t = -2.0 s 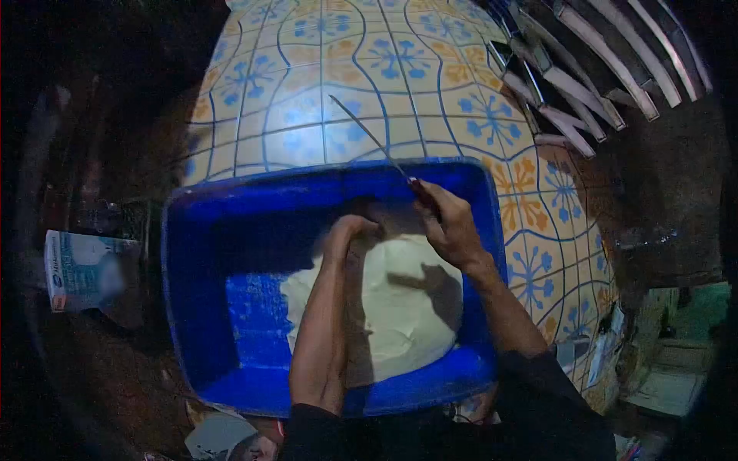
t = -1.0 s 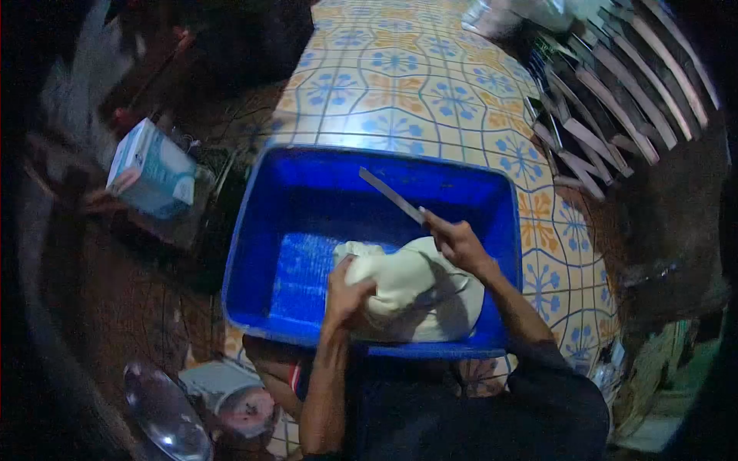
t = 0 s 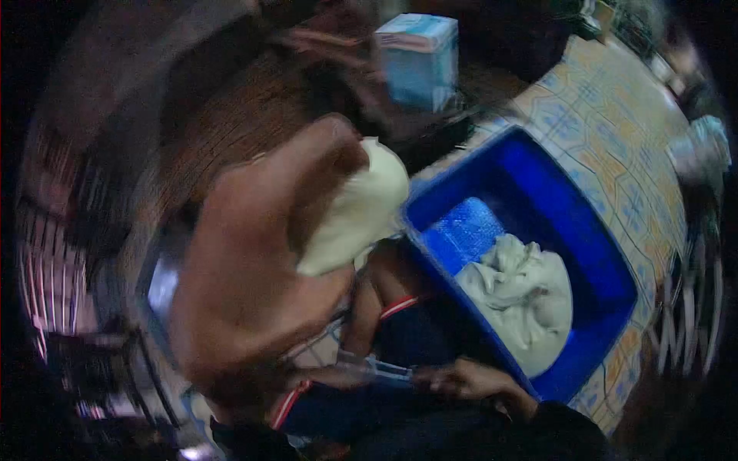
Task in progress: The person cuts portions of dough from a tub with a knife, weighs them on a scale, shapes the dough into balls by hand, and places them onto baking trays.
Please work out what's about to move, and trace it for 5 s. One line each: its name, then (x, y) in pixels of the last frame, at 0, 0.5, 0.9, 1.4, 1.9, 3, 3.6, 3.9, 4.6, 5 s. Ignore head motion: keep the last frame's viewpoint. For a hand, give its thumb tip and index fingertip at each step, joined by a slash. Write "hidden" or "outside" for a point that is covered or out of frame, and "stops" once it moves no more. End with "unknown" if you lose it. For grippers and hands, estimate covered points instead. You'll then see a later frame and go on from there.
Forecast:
long serrated knife: (386, 370) (377, 272) (390, 265) (416, 261) (336, 235) (280, 264) (489, 273) (505, 267) hidden hidden
dough portion: (357, 207) (255, 240) (259, 251) (259, 251) (259, 251) (259, 251) (259, 251) (259, 251) (259, 251) (256, 269)
small dough scrap: hidden hidden hidden hidden hidden (302, 330) (485, 313) (503, 298) hidden hidden
left hand: (337, 248)/(358, 163) (247, 262)/(215, 221) (196, 287)/(183, 278) (221, 325)/(235, 324) (237, 246)/(221, 232) (276, 372)/(283, 339) (313, 370)/(323, 374) (303, 375)/(315, 377) (219, 299)/(213, 295) (228, 285)/(226, 282)
right hand: (439, 384)/(420, 372) (409, 305)/(402, 283) (414, 302)/(412, 279) (429, 298)/(430, 273) (361, 286)/(359, 253) (300, 318)/(289, 310) (480, 300)/(479, 296) (496, 292)/(509, 258) (338, 264)/(325, 247) (229, 278)/(233, 247)

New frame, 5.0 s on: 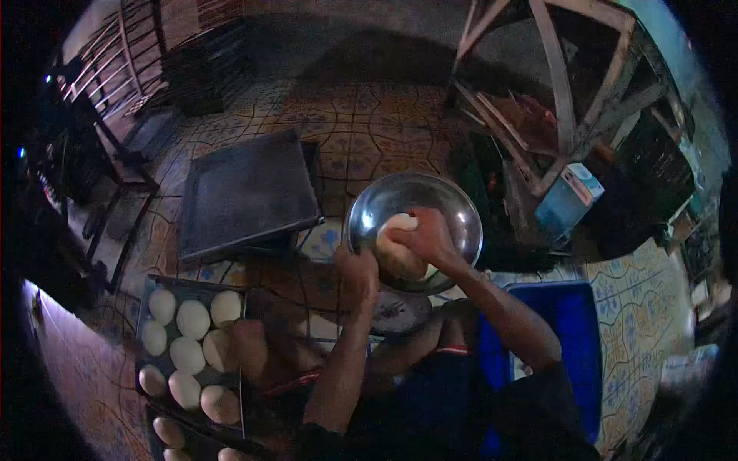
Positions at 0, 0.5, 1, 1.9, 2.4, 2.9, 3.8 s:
dough portion: (402, 247) (427, 240) (433, 233) (469, 223) (507, 259) (392, 364) (387, 360)
left hand: (361, 238)/(352, 234) (369, 239)/(362, 244) (366, 239)/(364, 224) (374, 228)/(374, 226) (372, 235)/(365, 230) (347, 362)/(373, 348) (365, 347)/(377, 339)
right hand: (389, 236)/(405, 216) (426, 214)/(440, 211) (439, 199)/(453, 201) (500, 179)/(507, 173) (607, 187)/(580, 174) (447, 340)/(428, 324) (415, 340)/(414, 339)

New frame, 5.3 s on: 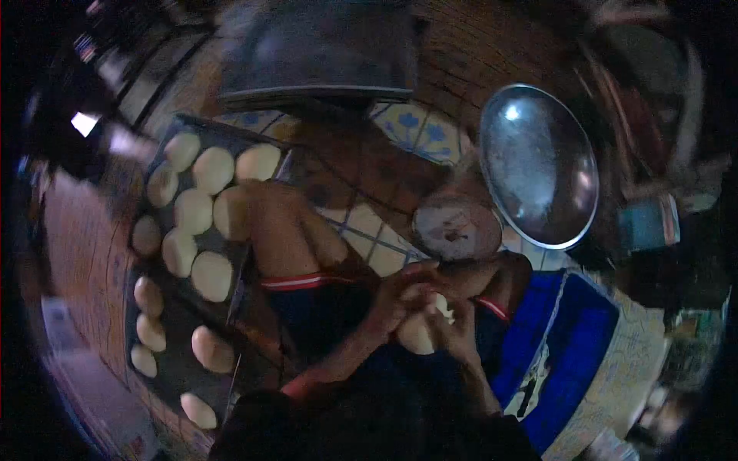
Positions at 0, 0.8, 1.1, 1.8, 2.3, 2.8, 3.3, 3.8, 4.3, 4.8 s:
long serrated knife: (528, 392) (528, 392) (528, 392) (528, 392) (547, 363) (567, 373) (552, 400) (540, 371) (536, 369) (506, 367)
large mass of dough: (530, 386) (530, 386) (530, 386) (530, 386) (530, 386) (530, 386) (499, 384) (513, 399) (508, 405) (532, 403)
dough portion: (423, 325) (301, 322) (123, 349) (147, 361) hidden hidden hidden hidden hidden hidden
dough portion: hidden hidden hidden hidden hidden hidden hidden (532, 373) (536, 373) (575, 361)
left hand: (420, 283)/(421, 249) (294, 340)/(273, 332) (184, 386)/(166, 360) (322, 325)/(336, 286) (532, 381)/(512, 387) (551, 396)/(554, 386) (533, 383)/(543, 364) (546, 376)/(552, 367) (554, 376)/(559, 365) (594, 374)/(604, 359)
right hand: (436, 300)/(441, 282) (350, 274)/(346, 238) (146, 318)/(135, 296) (315, 300)/(335, 232) (550, 381)/(562, 374) (559, 404)/(571, 397) (544, 421)/(560, 418) (536, 406)/(553, 396) (533, 404)/(546, 395) (523, 402)/(529, 390)

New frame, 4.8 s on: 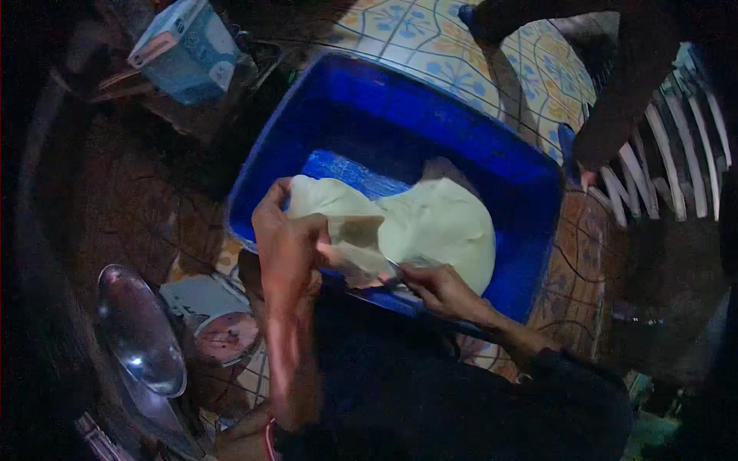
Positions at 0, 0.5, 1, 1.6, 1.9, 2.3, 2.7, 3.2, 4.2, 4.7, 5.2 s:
long serrated knife: (375, 267) (417, 394) (265, 336) (257, 288) (248, 298) (85, 365) hidden hidden (335, 245) (450, 161) (110, 363)
large mass of dough: (436, 236) (411, 255) stops
dough portion: (337, 225) (222, 263) (118, 343) (149, 334) (149, 334) (149, 325) (145, 323) (157, 334) stops
dough offcut: hidden hidden hidden hidden hidden hidden (111, 323) (90, 377) (342, 298) hidden hidden
left hand: (339, 225)/(324, 181) (186, 319)/(137, 210) (102, 351)/(72, 330) (139, 410)/(130, 406) (125, 380)/(120, 372) (113, 310)/(112, 303) (90, 317)/(98, 312) unknown
right hand: (414, 278)/(400, 262) (447, 356)/(444, 351) (318, 337)/(301, 320) (303, 305)/(295, 285) (289, 312)/(279, 289) (136, 322)/(119, 299) (167, 363)/(146, 346) (185, 400)/(165, 384) (349, 314)/(344, 255) (453, 197)/(451, 174) (159, 303)/(134, 286)

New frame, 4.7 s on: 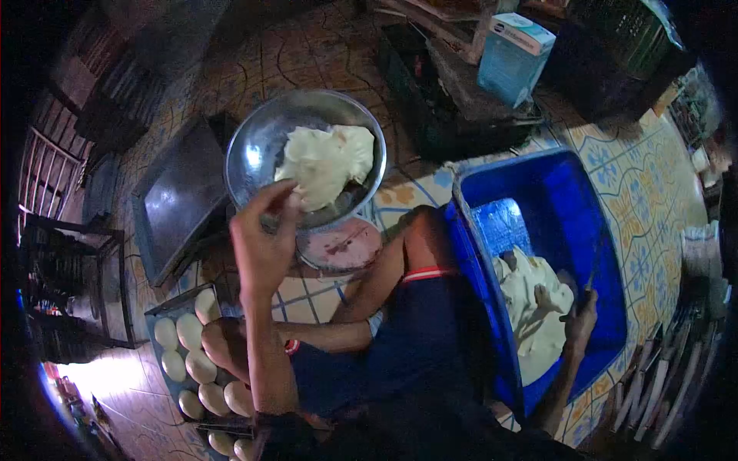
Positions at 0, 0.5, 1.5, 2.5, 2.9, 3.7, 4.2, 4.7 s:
long serrated knife: (593, 274) (396, 119) (393, 178) (564, 253) (552, 251) (564, 264) hidden hidden
dough portion: (325, 164) (325, 164) (325, 164) (325, 164) (325, 164) (325, 164) (310, 167) (329, 149)
small dough scrap: hidden hidden (420, 249) (545, 278) (537, 277) hidden hidden hidden
left hand: (296, 201)/(297, 183) (350, 129)/(349, 121) (396, 302)/(391, 255) (266, 297)/(273, 289) (284, 298)/(291, 291) (283, 278)/(287, 269) (265, 195)/(251, 182) (279, 187)/(273, 182)
right hand: (577, 298)/(587, 283) (409, 150)/(413, 118) (424, 239)/(395, 232) (549, 266)/(545, 267) (540, 265)/(536, 266) (556, 278)/(564, 266) (325, 191)/(300, 176) (312, 127)/(310, 124)

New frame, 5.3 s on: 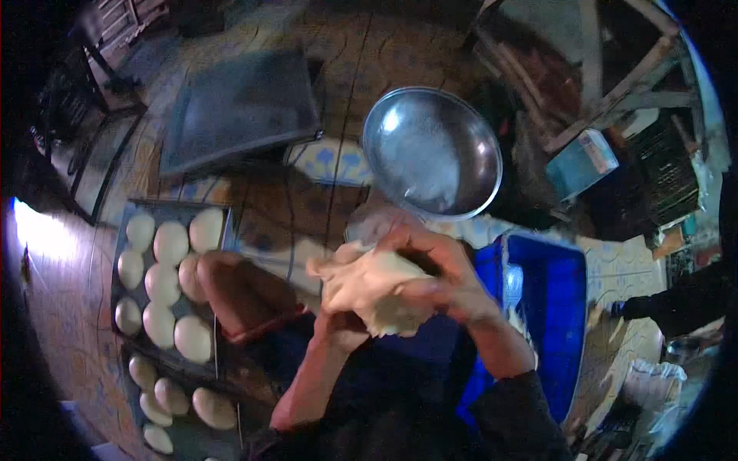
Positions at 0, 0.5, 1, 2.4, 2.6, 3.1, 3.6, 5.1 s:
dough portion: (371, 288) (343, 277) (372, 289) (371, 312) (384, 303) (382, 295) (372, 298) (289, 314)
left hand: (334, 263)/(363, 248) (329, 271)/(336, 259) (334, 270)/(345, 259) (332, 282)/(339, 274) (354, 276)/(361, 273) (353, 278)/(358, 265) (344, 278)/(353, 267) (269, 383)/(218, 349)
right hand: (444, 274)/(393, 233) (366, 277)/(367, 279) (406, 259)/(393, 273) (411, 268)/(400, 276) (390, 286)/(400, 274) (393, 281)/(402, 279) (378, 283)/(381, 280) (279, 309)/(256, 314)

